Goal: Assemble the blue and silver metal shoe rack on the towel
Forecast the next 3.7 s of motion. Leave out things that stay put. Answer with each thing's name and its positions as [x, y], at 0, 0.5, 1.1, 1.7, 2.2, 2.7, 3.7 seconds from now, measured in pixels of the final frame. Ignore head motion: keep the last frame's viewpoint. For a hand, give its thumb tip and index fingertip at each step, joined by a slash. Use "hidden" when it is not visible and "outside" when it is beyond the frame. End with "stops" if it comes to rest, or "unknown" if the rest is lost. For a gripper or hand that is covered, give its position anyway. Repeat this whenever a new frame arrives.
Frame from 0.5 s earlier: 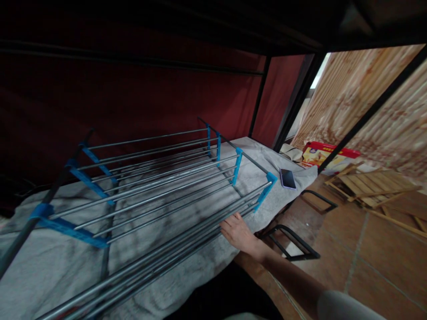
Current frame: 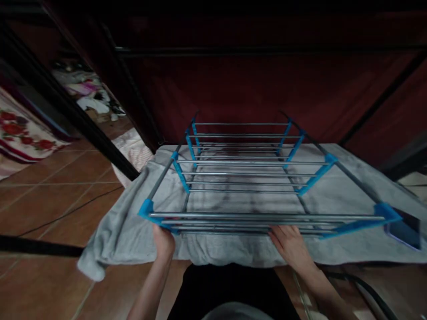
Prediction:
right hand: [272, 234]/[269, 229] [267, 236]/[269, 230] [271, 248]/[267, 235] [268, 241]/[265, 235] [278, 247]/[270, 236] [408, 233]/[394, 219] [385, 200]/[358, 199]

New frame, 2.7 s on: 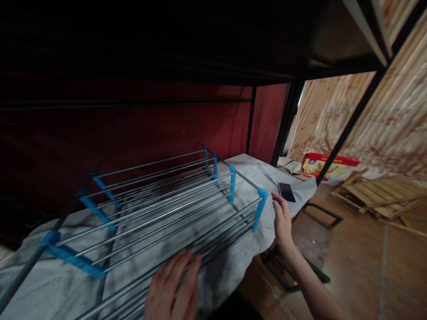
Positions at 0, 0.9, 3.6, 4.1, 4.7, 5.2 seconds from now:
left hand: [197, 264]/[206, 248] [214, 231]/[215, 229] unknown
right hand: [276, 204]/[271, 197] [262, 189]/[253, 194] [267, 200]/[258, 204] [267, 200]/[254, 211] stops

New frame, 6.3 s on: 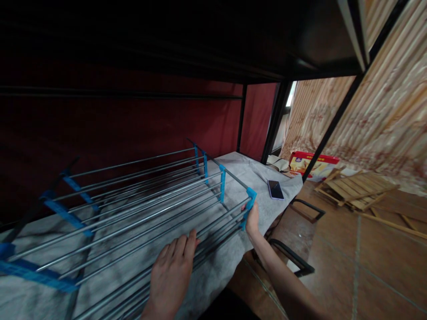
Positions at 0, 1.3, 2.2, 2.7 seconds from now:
right hand: [255, 199]/[246, 207] [256, 187]/[248, 197] stops

